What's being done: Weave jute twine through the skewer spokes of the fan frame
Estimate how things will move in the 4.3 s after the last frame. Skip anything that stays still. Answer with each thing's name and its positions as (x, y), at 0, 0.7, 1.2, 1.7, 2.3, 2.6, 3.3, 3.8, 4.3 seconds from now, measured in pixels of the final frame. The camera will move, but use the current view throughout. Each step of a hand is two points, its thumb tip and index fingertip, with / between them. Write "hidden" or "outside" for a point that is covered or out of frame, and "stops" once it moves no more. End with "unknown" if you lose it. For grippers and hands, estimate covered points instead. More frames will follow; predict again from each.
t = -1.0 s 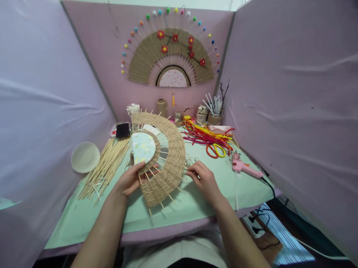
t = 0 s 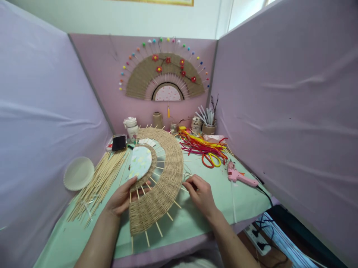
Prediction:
woven jute fan frame with skewer spokes: (159, 179) (158, 180) (158, 182) (158, 183) (159, 185) (159, 186) (138, 173) (138, 175) (140, 177)
strand of jute twine: (186, 179) (189, 173) (190, 173) (190, 175) (193, 176) (193, 175) (173, 158) (175, 162) (178, 159)
left hand: (139, 178)/(147, 183) (139, 177)/(146, 181) (140, 179)/(145, 183) (140, 179)/(146, 181) (138, 181)/(142, 187) (137, 182)/(139, 189) (120, 170)/(122, 175) (121, 172)/(124, 179) (122, 174)/(123, 178)
right hand: (184, 182)/(186, 188) (191, 180)/(189, 181) (192, 180)/(190, 180) (191, 180)/(191, 182) (195, 180)/(195, 182) (191, 179)/(195, 185) (173, 158)/(174, 161) (175, 159)/(176, 161) (180, 155)/(180, 157)

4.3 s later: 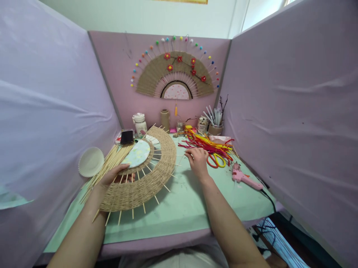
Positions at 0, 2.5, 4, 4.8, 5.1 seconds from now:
woven jute fan frame with skewer spokes: (147, 170) (157, 170) (165, 182) (174, 190) (176, 194)
strand of jute twine: (183, 156) (190, 153) (199, 149) hidden hidden
left hand: (131, 165)/(131, 169) (137, 166)/(139, 174) (144, 173)/(147, 179) (151, 176)/(149, 184) (156, 154)/(155, 157)
right hand: (186, 153)/(186, 154) (191, 153)/(190, 157) (199, 148)/(199, 149) (191, 152)/(189, 154) (190, 154)/(187, 155)

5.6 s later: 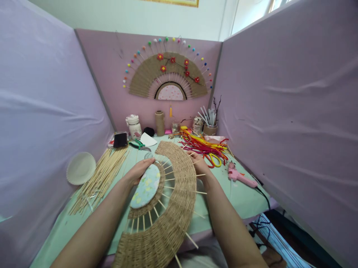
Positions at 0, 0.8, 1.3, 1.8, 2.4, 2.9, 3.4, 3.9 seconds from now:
woven jute fan frame with skewer spokes: (166, 204) (155, 217) (156, 220) (157, 220) (156, 215) (151, 203) (153, 183) (161, 166)
strand of jute twine: hidden (184, 161) (185, 159) (184, 158) (181, 156) (167, 141) (164, 135) (169, 132)
left hand: (157, 159)/(157, 163) (153, 171)/(155, 174) (155, 173)/(158, 176) (155, 174)/(159, 177) (154, 172)/(158, 175) (144, 166)/(149, 169) (144, 157)/(149, 162) (152, 147)/(156, 152)
right hand: (184, 155)/(186, 156) (183, 157)/(183, 158) (184, 155)/(185, 156) (186, 154)/(185, 156) (180, 156)/(179, 158) (166, 140)/(166, 141) (164, 133)/(164, 135) (171, 129)/(172, 133)

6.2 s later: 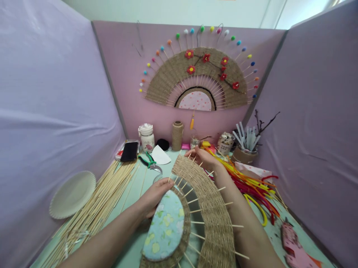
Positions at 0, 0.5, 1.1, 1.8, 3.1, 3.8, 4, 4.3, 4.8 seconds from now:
woven jute fan frame with skewer spokes: (192, 217) (189, 219) (185, 218) (181, 218) (176, 219) (169, 215) (167, 214) stops
strand of jute twine: (187, 155) (180, 161) (180, 162) (180, 163) (176, 164) (173, 164) (172, 158) (174, 157) (174, 166)
left hand: (177, 183)/(174, 187) (176, 164)/(176, 164) (170, 161)/(169, 160) (166, 159)/(165, 159) (160, 156)/(161, 158) (148, 150)/(147, 153) (145, 149)/(145, 151) (145, 149)/(143, 151) (143, 148)/(142, 150)
right hand: (192, 144)/(186, 156) (181, 156)/(180, 164) (182, 155)/(181, 163) (181, 157)/(180, 162) (179, 158)/(178, 166) (177, 162)/(174, 166) (177, 159)/(173, 159) (178, 158)/(175, 159) (176, 165)/(174, 168)

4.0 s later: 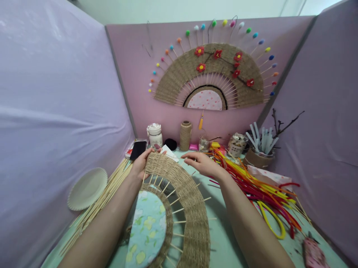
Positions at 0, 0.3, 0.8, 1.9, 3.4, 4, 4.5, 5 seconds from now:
woven jute fan frame with skewer spokes: (174, 214) (173, 214) (172, 213) (186, 199) (180, 173) (173, 163) (167, 160) (167, 159)
strand of jute twine: (180, 159) (181, 158) (181, 166) hidden (208, 141) (204, 139) (204, 133) (203, 138)
left hand: (153, 149)/(153, 151) (153, 148)/(151, 150) (151, 148)/(150, 150) (152, 147)/(159, 147) (160, 152)/(159, 152) (147, 146)/(149, 145) (142, 144)/(144, 142) (142, 144)/(144, 142)
right hand: (184, 160)/(180, 159) (186, 159)/(183, 160) (184, 166)/(181, 169) (193, 152)/(197, 156) (212, 144)/(208, 142) (210, 141)/(206, 143) (215, 141)/(214, 145) (212, 145)/(209, 148)

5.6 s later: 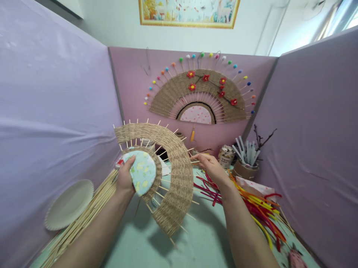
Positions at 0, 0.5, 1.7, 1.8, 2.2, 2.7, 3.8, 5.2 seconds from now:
woven jute fan frame with skewer spokes: (162, 167) (174, 170) (167, 161) (167, 161) (169, 160) (159, 154) (154, 148) (152, 148)
strand of jute twine: (191, 155) (198, 153) (198, 152) (198, 153) (200, 152) (199, 153) (199, 151) (200, 157)
left hand: (137, 156)/(139, 154) (151, 166)/(153, 161) (150, 164)/(152, 159) (150, 165)/(151, 159) (150, 164)/(151, 159) (148, 162)/(148, 156) (144, 159)/(145, 152) (144, 159)/(145, 152)
right hand: (196, 154)/(190, 161) (200, 154)/(201, 160) (202, 155)/(200, 155) (202, 156)/(200, 154) (211, 149)/(200, 154) (203, 152)/(198, 155) (204, 154)/(200, 151) (205, 161)/(200, 159)

